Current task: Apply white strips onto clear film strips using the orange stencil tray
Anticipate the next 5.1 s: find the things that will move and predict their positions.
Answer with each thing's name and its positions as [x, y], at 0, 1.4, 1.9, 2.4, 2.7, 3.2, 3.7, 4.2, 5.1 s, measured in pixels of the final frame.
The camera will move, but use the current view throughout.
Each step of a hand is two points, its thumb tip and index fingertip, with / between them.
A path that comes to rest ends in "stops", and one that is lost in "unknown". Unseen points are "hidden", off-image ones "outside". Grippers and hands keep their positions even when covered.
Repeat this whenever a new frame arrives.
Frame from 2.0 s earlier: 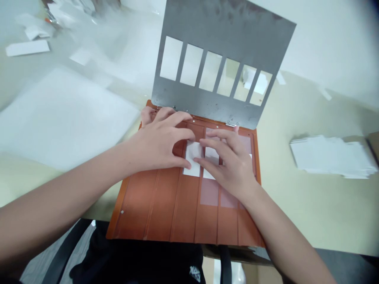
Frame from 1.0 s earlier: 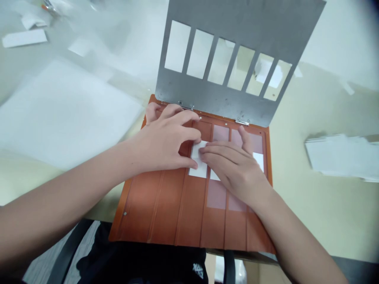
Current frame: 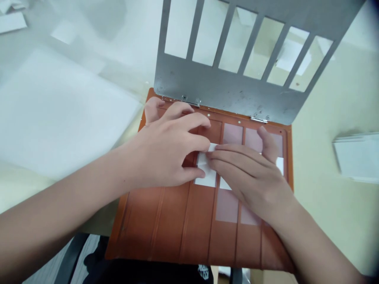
white strip with clear film wrap: [207, 165] [207, 169] [207, 170] [205, 165] [205, 165] [217, 181] [283, 172] [355, 154] hidden
left hand: [201, 167]/[199, 158] [207, 163]/[192, 164] [211, 200]/[210, 154] [207, 194]/[202, 148] [205, 191]/[203, 146] [211, 188]/[219, 164] [228, 188]/[252, 170] [222, 181]/[215, 185] [214, 141]/[225, 147]
right hand: [224, 164]/[209, 170] [235, 170]/[215, 172] [239, 159]/[231, 152] [232, 160]/[227, 152] [230, 161]/[225, 153] [229, 181]/[231, 159] [312, 161]/[312, 149] [368, 137]/[364, 124] [233, 193]/[245, 159]

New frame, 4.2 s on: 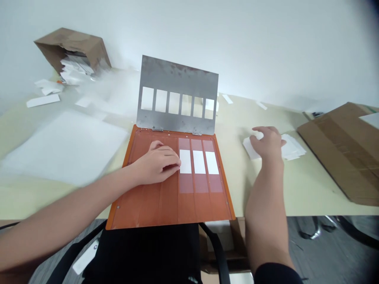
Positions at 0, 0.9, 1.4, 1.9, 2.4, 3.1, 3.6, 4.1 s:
left hand: [177, 165]/[176, 171] [173, 147]/[181, 151] [175, 149]/[181, 153] [175, 149]/[182, 153] [176, 149]/[181, 152] [184, 168]/[182, 157] [185, 168]/[180, 158] [188, 172]/[182, 158]
right hand: [252, 137]/[250, 132] [187, 174]/[191, 154] [187, 175]/[188, 159] [187, 175]/[189, 159] [187, 173]/[190, 159] [189, 177]/[190, 159] [187, 193]/[189, 162] [188, 165]/[194, 167]

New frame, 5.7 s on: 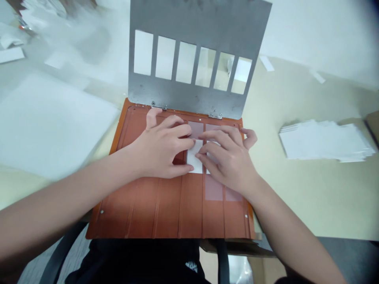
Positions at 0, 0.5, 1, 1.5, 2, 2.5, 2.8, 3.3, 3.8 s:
left hand: [191, 162]/[187, 151] [191, 157]/[187, 150] [192, 157]/[194, 131] [192, 159]/[190, 140] [191, 157]/[187, 146] [192, 157]/[186, 149] [191, 156]/[184, 153] [192, 156]/[181, 159] [194, 157]/[179, 163]
right hand: [201, 150]/[204, 154] [200, 150]/[201, 143] [200, 151]/[199, 126] [200, 151]/[199, 140] [201, 154]/[198, 158] [208, 152]/[195, 160] [208, 153]/[195, 162] [207, 154]/[194, 161] [218, 154]/[207, 160]

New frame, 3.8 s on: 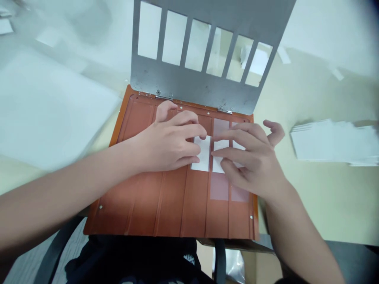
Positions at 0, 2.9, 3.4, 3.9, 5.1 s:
white strip with clear film wrap: [201, 153] [201, 146] [289, 115] hidden hidden
right hand: [227, 152]/[214, 158] [207, 149]/[206, 128] [284, 124]/[277, 104] [299, 126]/[292, 111] [224, 176]/[239, 153]

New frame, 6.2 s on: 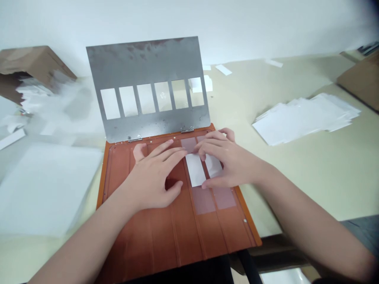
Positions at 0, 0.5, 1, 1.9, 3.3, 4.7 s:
right hand: [203, 188]/[206, 163] [202, 187]/[209, 164] [203, 187]/[208, 165] [204, 196]/[203, 165] [199, 165]/[203, 169] [199, 161]/[199, 166]

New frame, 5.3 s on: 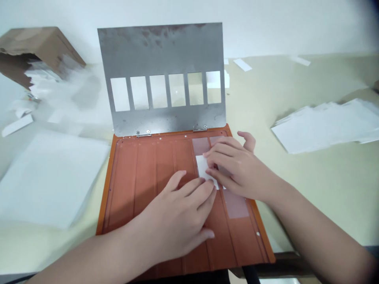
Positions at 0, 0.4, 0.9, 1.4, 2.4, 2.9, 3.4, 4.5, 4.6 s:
right hand: [212, 164]/[215, 171] [213, 164]/[212, 167] [224, 151]/[204, 145] [214, 151]/[205, 150] [211, 161]/[205, 162] [212, 166]/[212, 179] stops

